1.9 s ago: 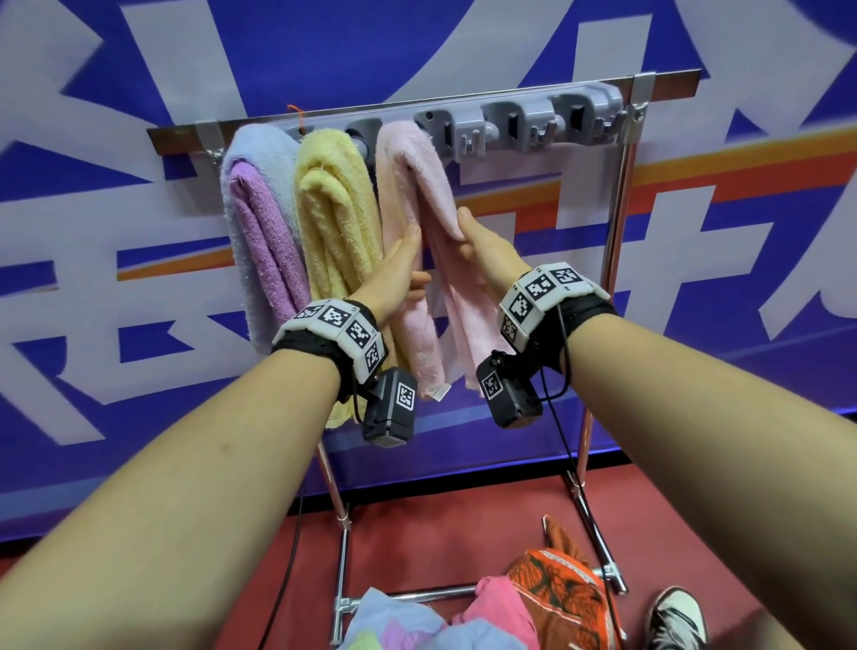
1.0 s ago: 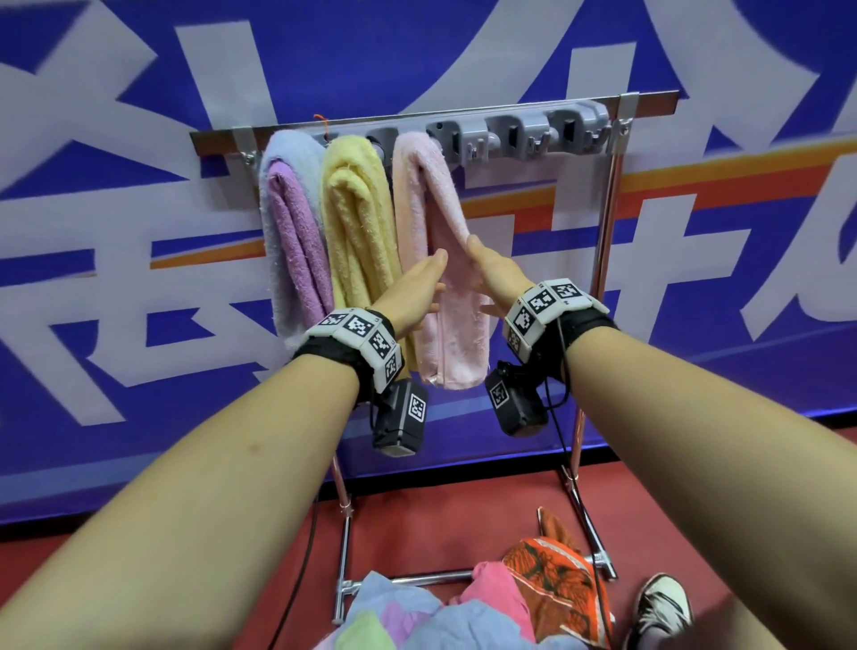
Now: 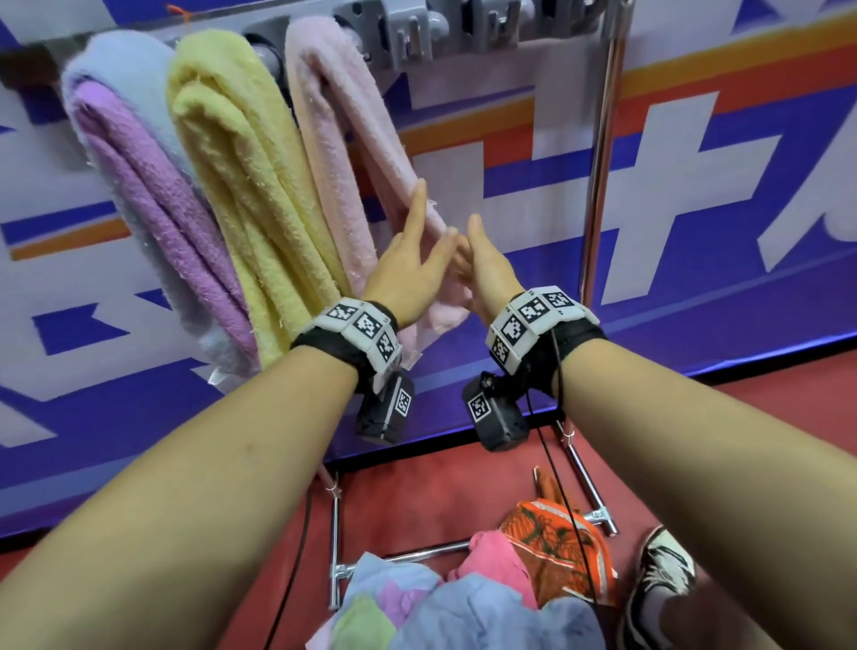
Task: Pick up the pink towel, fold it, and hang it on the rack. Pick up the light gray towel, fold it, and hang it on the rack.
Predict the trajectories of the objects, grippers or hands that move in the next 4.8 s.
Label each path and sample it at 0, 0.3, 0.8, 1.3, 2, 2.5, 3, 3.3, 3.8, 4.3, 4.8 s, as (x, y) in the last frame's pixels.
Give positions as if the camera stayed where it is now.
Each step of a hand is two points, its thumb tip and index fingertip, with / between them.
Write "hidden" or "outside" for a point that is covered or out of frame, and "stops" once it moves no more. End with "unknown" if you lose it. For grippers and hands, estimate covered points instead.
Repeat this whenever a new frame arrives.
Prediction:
pale pink towel: (375, 188) (363, 185) (370, 216) stops
light blue-gray towel: (479, 618) (479, 618) (479, 618) (479, 618) (479, 618) (479, 618) (476, 640) (473, 638) (475, 631) (473, 639) (454, 590)
left hand: (454, 228)/(421, 178) (431, 224)/(414, 212) (420, 266)/(406, 241) (410, 308)/(409, 278) (354, 481)/(347, 460) (414, 552)/(411, 536) (449, 603)/(443, 584) (452, 613)/(448, 594) (449, 623)/(445, 603) (459, 634)/(463, 603) (416, 557)/(415, 539)
right hand: (468, 215)/(437, 241) (453, 243)/(418, 285) (467, 249)/(445, 279) (505, 303)/(481, 297) (425, 453)/(416, 461) (468, 532)/(461, 537) (494, 620)/(491, 594) (494, 628)/(497, 590) outside/(477, 645) (472, 613)/(458, 599) (467, 488)/(450, 470)

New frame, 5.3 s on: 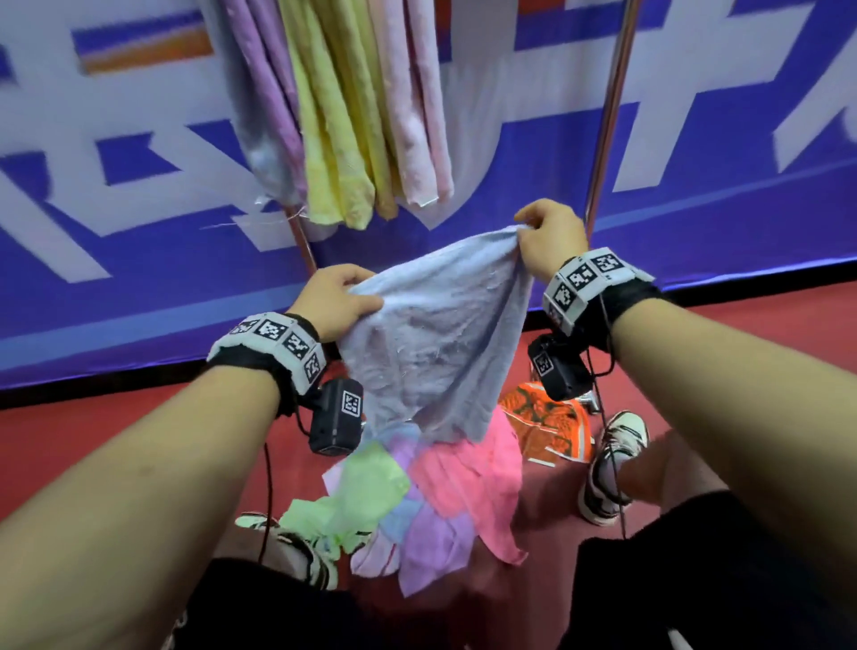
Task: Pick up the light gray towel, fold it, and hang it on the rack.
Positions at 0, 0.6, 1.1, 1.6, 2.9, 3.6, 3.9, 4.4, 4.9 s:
light blue-gray towel: (439, 335) (439, 378) (431, 382) (429, 368) (434, 372) (438, 358) (440, 354) (437, 363) (437, 364)
left hand: (378, 300)/(380, 284) (435, 327)/(435, 314) (416, 330)/(423, 327) (424, 329)/(423, 314) (418, 340)/(425, 326) (396, 351)/(401, 339) (407, 338)/(416, 332) (426, 344)/(432, 317) (427, 340)/(431, 320)
right hand: (527, 229)/(514, 217) (444, 329)/(440, 321) (434, 336)/(429, 328) (421, 325)/(426, 325) (434, 341)/(436, 334) (468, 302)/(471, 302) (458, 315)/(461, 311) (435, 332)/(434, 328) (436, 335)/(433, 330)

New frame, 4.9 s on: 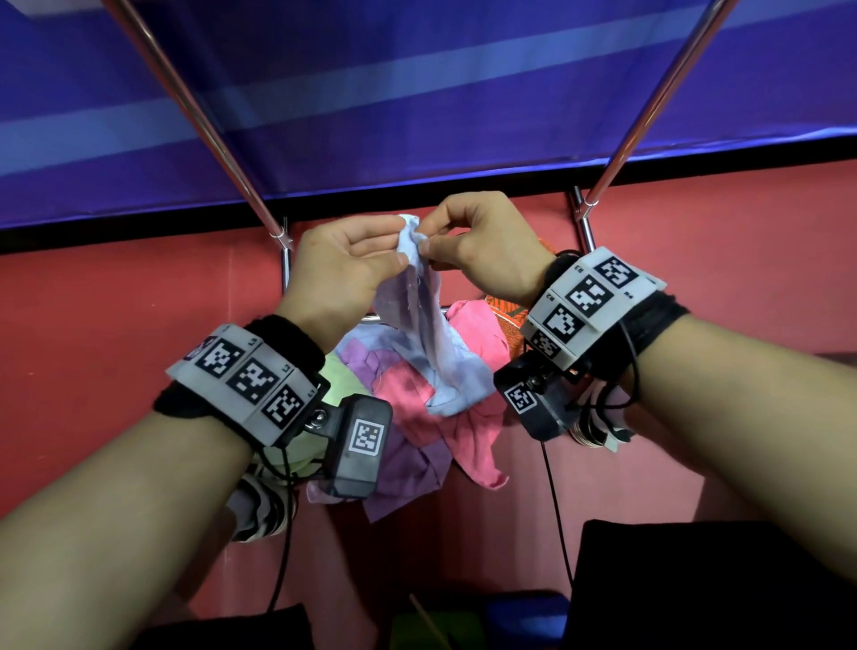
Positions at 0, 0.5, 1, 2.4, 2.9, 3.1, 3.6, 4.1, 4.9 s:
light blue-gray towel: (426, 322) (423, 327) (430, 330) (396, 308) (398, 303) (403, 304) (404, 309) (400, 300) (421, 299)
left hand: (405, 261)/(414, 226) (404, 253)/(409, 224) (402, 249)/(401, 219) (284, 235)/(315, 191) (271, 243)/(297, 208) (273, 241)/(302, 206) (276, 230)/(302, 199) (271, 226)/(298, 199) (267, 218)/(328, 208)
right hand: (421, 249)/(417, 242) (420, 248)/(421, 244) (436, 261)/(396, 248) (438, 270)/(402, 246) (455, 249)/(419, 226) (455, 246)/(428, 233) (448, 257)/(436, 247) (459, 225)/(461, 226) (527, 177)/(507, 169)

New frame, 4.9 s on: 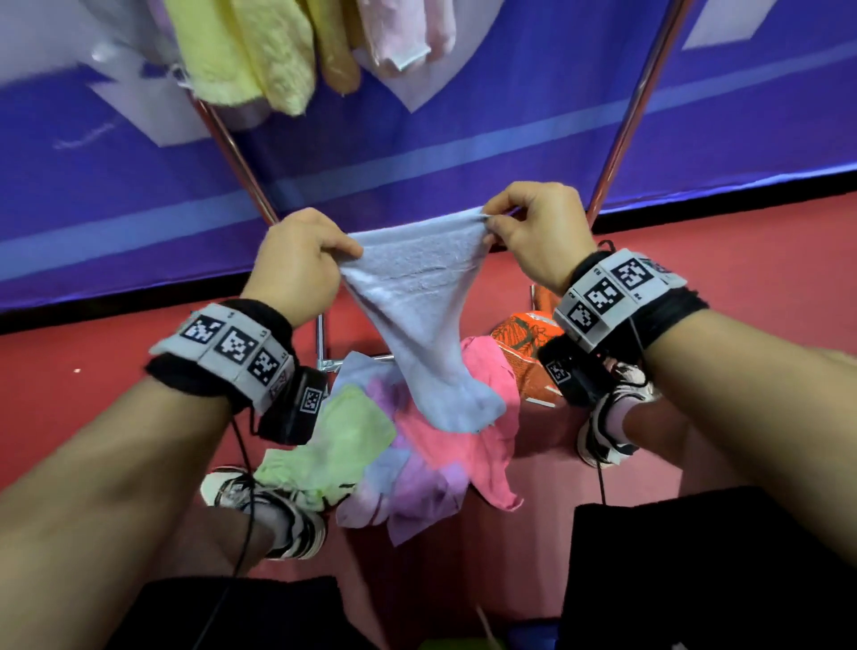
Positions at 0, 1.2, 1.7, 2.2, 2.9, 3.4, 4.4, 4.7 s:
light blue-gray towel: (423, 308) (379, 414) (447, 250) (443, 294) (323, 496) (455, 394) (410, 368) (391, 273)

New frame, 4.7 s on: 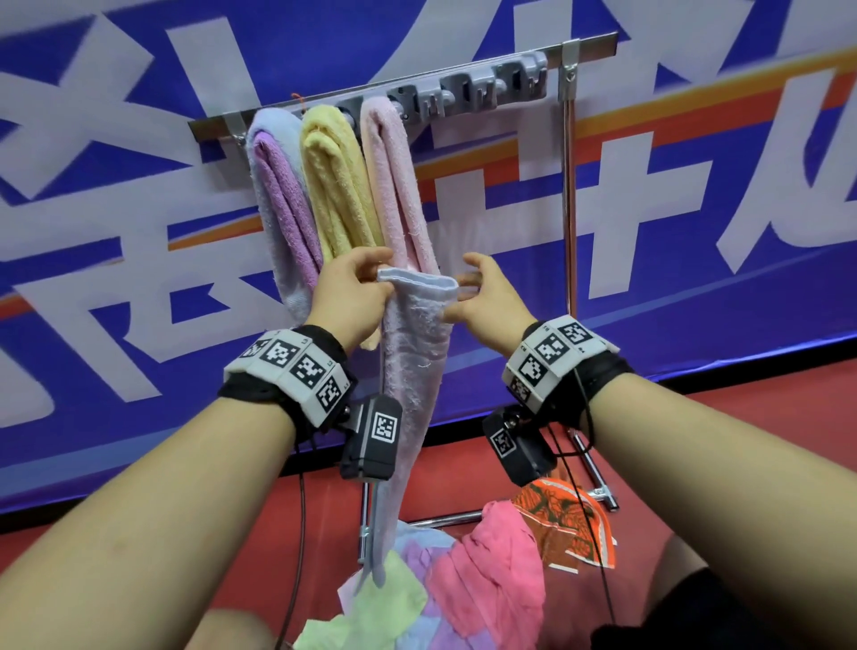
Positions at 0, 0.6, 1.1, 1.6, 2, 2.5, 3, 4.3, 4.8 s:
light blue-gray towel: (407, 402) (421, 385) (442, 380) (447, 354) (441, 335) (448, 368) (441, 348) (426, 349) (429, 348)
left hand: (385, 285)/(391, 249) (358, 223)/(374, 181) (401, 236)/(341, 143) (416, 255)/(443, 225) (420, 248)/(437, 208) (399, 227)/(405, 185) (395, 221)/(375, 193) (397, 250)/(405, 211) (389, 246)/(396, 209)
right hand: (440, 313)/(460, 259) (424, 217)/(432, 217) (441, 148)/(450, 154) (460, 152)/(467, 158) (457, 153)/(464, 157) (447, 236)/(443, 240) (448, 268)/(421, 255) (445, 282)/(415, 270) (434, 287)/(408, 278)

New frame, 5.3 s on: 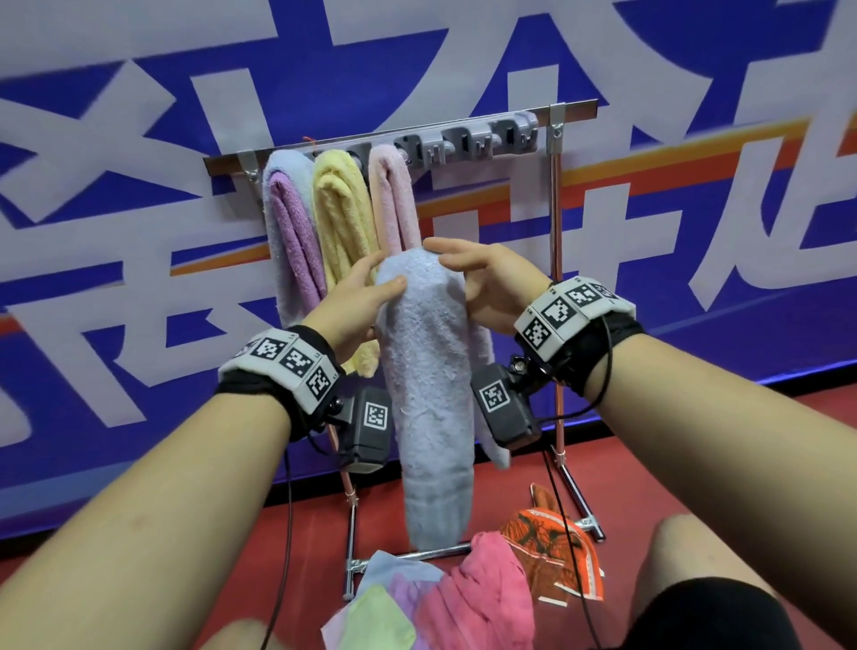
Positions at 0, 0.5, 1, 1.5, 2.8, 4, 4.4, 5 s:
light blue-gray towel: (431, 382) (433, 351) (423, 336) (434, 279) (389, 142) hidden hidden (387, 203)
left hand: (404, 278)/(395, 252) (390, 246)/(379, 228) (362, 219)/(415, 222) (374, 182)/(424, 190) (378, 124)/(406, 136) unknown
right hand: (436, 270)/(416, 249) (448, 189)/(424, 229) (442, 154)/(407, 199) (422, 134)/(408, 170) (392, 114)/(373, 142) unknown

